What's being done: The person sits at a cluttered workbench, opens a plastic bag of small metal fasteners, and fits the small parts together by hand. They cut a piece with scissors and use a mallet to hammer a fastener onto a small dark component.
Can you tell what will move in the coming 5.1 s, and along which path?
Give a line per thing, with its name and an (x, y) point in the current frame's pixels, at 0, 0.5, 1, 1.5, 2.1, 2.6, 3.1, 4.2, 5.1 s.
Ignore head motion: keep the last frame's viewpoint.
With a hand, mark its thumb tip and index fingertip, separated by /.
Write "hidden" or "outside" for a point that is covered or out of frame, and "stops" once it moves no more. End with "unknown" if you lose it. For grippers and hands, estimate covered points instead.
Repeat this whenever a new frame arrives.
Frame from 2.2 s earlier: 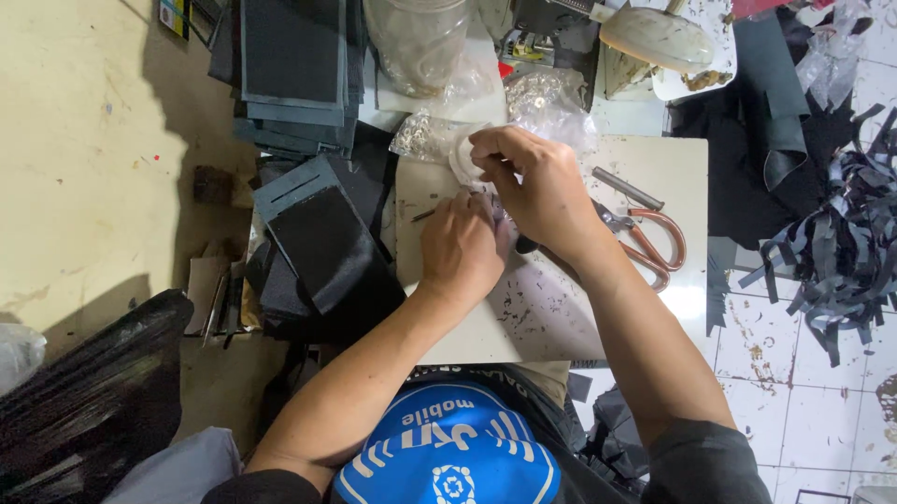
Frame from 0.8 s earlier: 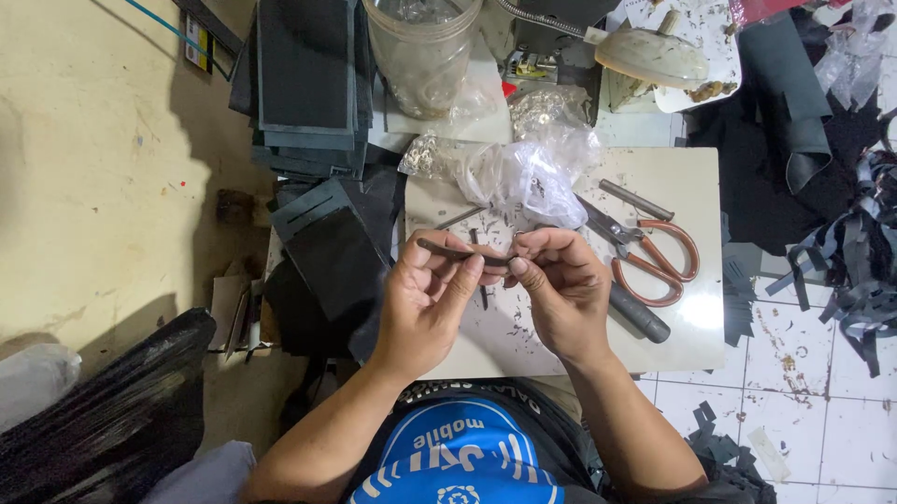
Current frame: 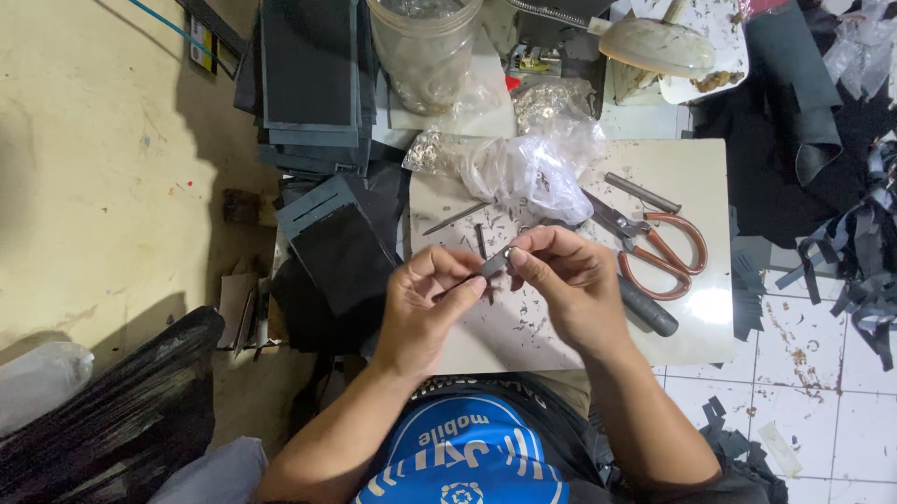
brown leather strip: (476, 276) (501, 286) (505, 284) (496, 292) (469, 272) (451, 260) hidden hidden hidden
clear plastic jar: (425, 50) (425, 50) (425, 50) (425, 50) (425, 50) (425, 50) (425, 50) (425, 50) (440, 62)
left hand: (483, 281)/(468, 282) (501, 265)/(501, 254) (508, 262)/(510, 247) (500, 257)/(504, 250) (465, 269)/(468, 256) (454, 270)/(450, 256) (451, 289)/(457, 259) (469, 288)/(457, 280) (458, 260)/(440, 240)
right hand: (509, 253)/(508, 252) (519, 253)/(517, 256) (516, 255)/(516, 260) (515, 260)/(511, 261) (502, 277)/(499, 260) (480, 267)/(470, 253) (468, 258)/(459, 257) (478, 287)/(461, 269) (464, 41)/(418, 39)

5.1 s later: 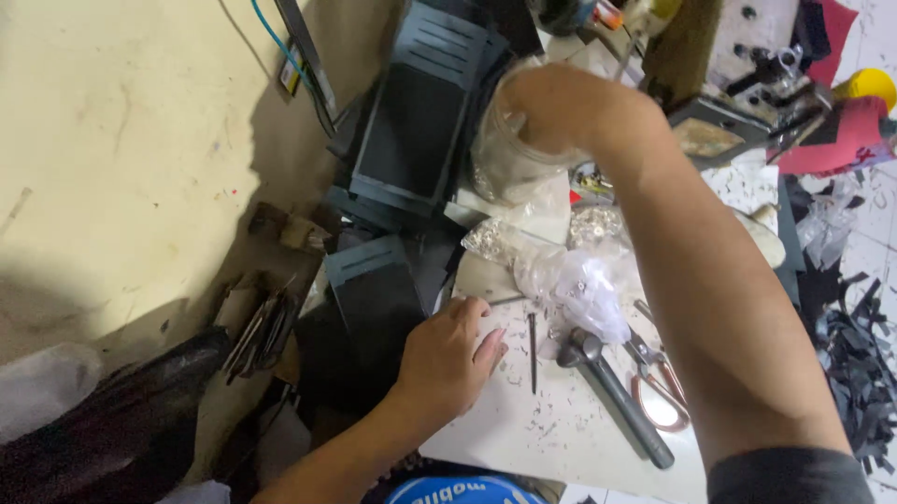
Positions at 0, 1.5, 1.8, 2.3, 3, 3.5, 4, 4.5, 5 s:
clear plastic jar: (521, 147) (548, 189) (554, 189) (553, 182) stops
left hand: (497, 339)/(483, 315) (529, 212)/(535, 173) (530, 208)/(534, 170) (519, 209)/(532, 169) (518, 218)/(531, 163) (515, 212)/(536, 160) (518, 217)/(539, 162) stops
right hand: (552, 137)/(503, 119) (536, 245)/(544, 252) (545, 240)/(544, 250) (509, 226)/(510, 237) (513, 242)/(516, 218) (511, 235)/(507, 208) (520, 231)/(519, 206) (515, 236)/(516, 230) (507, 225)/(510, 216)

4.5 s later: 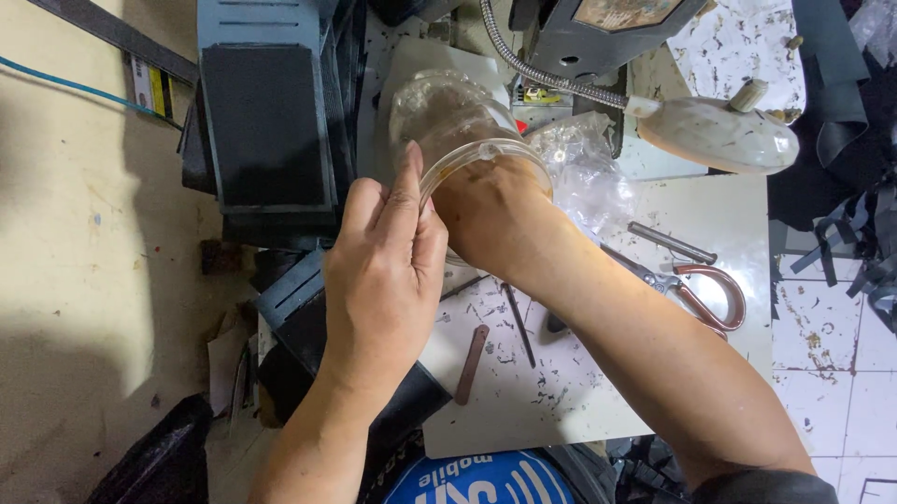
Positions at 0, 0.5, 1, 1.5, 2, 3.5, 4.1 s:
clear plastic jar: (462, 140) (462, 138) (454, 141) (447, 133) (394, 172) hidden hidden
small silver snap socket: hidden hidden (460, 163) (519, 273) (497, 349) (451, 344) (448, 349)
left hand: (431, 218)/(413, 148) (427, 213)/(415, 146) (422, 215)/(410, 148) (380, 154)/(377, 167) (449, 335)/(441, 320) (449, 366)/(456, 341) (452, 368)/(455, 345)
right hand: (453, 206)/(453, 198) (435, 202)/(435, 189) (468, 215)/(453, 180) (530, 278)/(523, 262) (503, 351)/(498, 342) (454, 333)/(451, 332) (454, 342)/(456, 340)

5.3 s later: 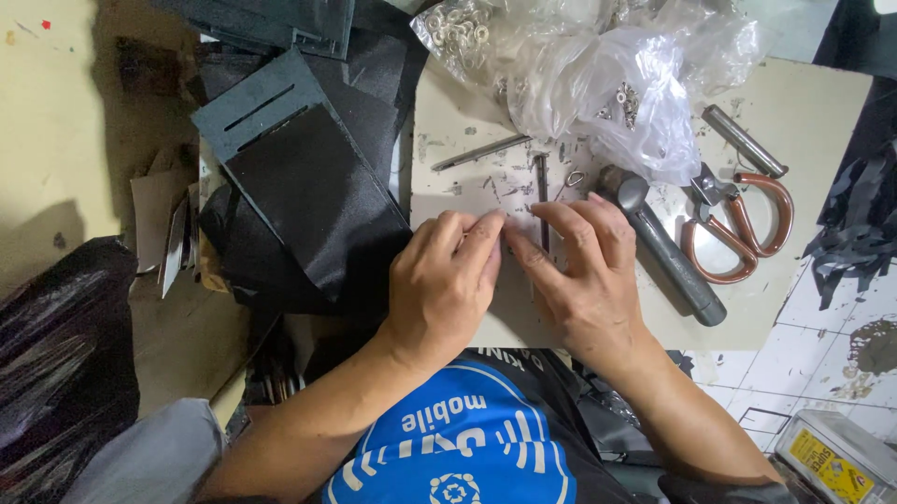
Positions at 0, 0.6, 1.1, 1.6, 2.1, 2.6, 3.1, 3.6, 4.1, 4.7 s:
thin dark metal punch: (542, 203) (541, 188) (569, 234) (570, 236) (544, 232) (519, 233) stops
left hand: (491, 230)/(502, 216) (495, 235)/(503, 214) (496, 236)/(505, 219) (497, 232)/(502, 218) (494, 236)/(501, 219) (493, 243)/(504, 216) (501, 232)/(504, 227) (498, 234)/(508, 225) (493, 241)/(510, 225) (483, 247)/(501, 220)
right hand: (530, 245)/(500, 224) (537, 206)/(550, 198) (568, 241)/(609, 195) (563, 238)/(614, 217) (569, 232)/(576, 223) (546, 254)/(539, 247) (536, 235)/(518, 234) (539, 242)/(519, 242) (539, 246)/(517, 248) (546, 241)/(522, 248)

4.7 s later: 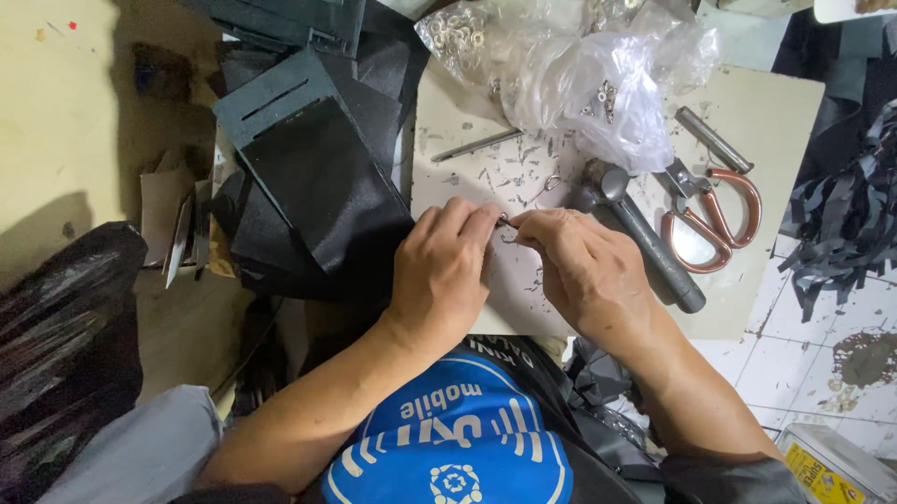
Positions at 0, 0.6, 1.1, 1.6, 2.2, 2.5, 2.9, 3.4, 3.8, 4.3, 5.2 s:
brown leather strip: hidden hidden hidden hidden hidden (499, 234) (531, 238) (536, 244) (531, 254) (558, 219) (543, 220)
thin dark metal punch: (510, 224) (517, 224) (522, 224) (629, 218) (617, 229) (612, 234) (617, 237) (637, 225) (639, 226) (656, 213) (661, 235)
round metal snap cap: hidden hidden hidden hidden hidden (538, 234) (541, 241) (547, 230) (552, 213) (569, 202) (555, 188)
left hand: (482, 242)/(499, 216) (538, 252)/(550, 210) (478, 233)/(496, 216) (475, 205)/(484, 194) (498, 217)/(506, 212) (520, 234)/(540, 234) (531, 230)/(546, 238) (542, 251)/(554, 233) (554, 234)/(555, 212) (562, 221)/(571, 201) (548, 211)/(553, 188)
right hand: (539, 227)/(518, 235) (540, 226)/(538, 241) (537, 225)/(525, 234) (608, 210)/(606, 212) (554, 223)/(538, 213) (539, 238)/(533, 229) (535, 255)/(531, 232) (542, 233)/(549, 204) (557, 225)/(554, 215) (569, 208)/(564, 207) (565, 196)/(574, 177)

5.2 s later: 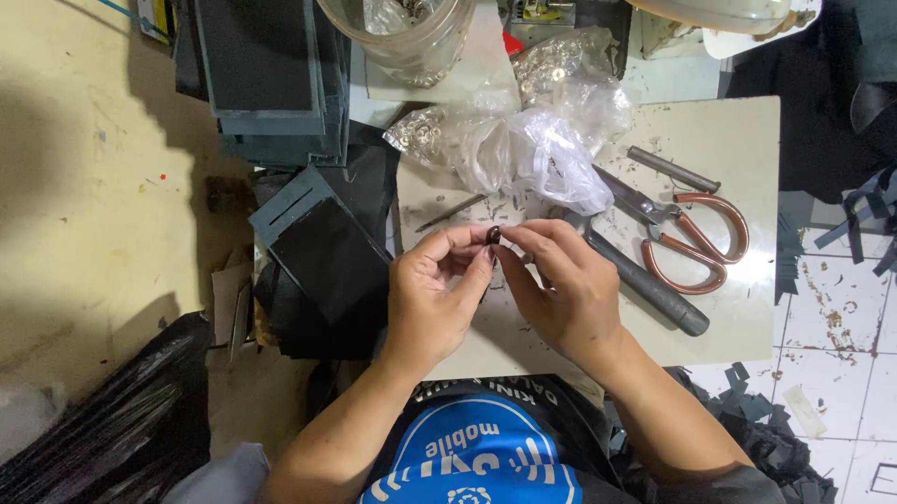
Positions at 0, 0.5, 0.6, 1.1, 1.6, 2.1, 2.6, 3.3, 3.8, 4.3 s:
brown leather strip: (489, 263) (459, 244) (460, 241) (445, 253) (448, 251) (474, 269) (450, 240) (443, 240) (449, 243) (446, 232)
orange-handled scissors: (670, 227) (670, 227) (670, 227) (670, 227) (663, 226) (588, 235) (596, 213) (541, 377) (548, 377) (536, 373)
thin dark metal punch: (533, 263) (521, 258) (519, 257) (508, 253) (508, 253) (508, 253) (508, 253) hidden hidden hidden
left hand: (495, 254)/(497, 235) (462, 252)/(468, 237) (464, 252)/(467, 235) (465, 256)/(470, 233) (473, 256)/(477, 226) (494, 280)/(487, 244) (484, 253)/(485, 239) (479, 260)/(482, 240) (485, 262)/(488, 241) (482, 251)/(487, 246)
right hand: (503, 240)/(498, 225) (495, 250)/(490, 234) (489, 247)/(484, 233) (643, 245)/(638, 206) (676, 262)/(656, 198) (551, 289)/(573, 233) (552, 276)/(569, 231) (602, 384)/(511, 390) (614, 373)/(519, 392) (579, 394)/(505, 375)

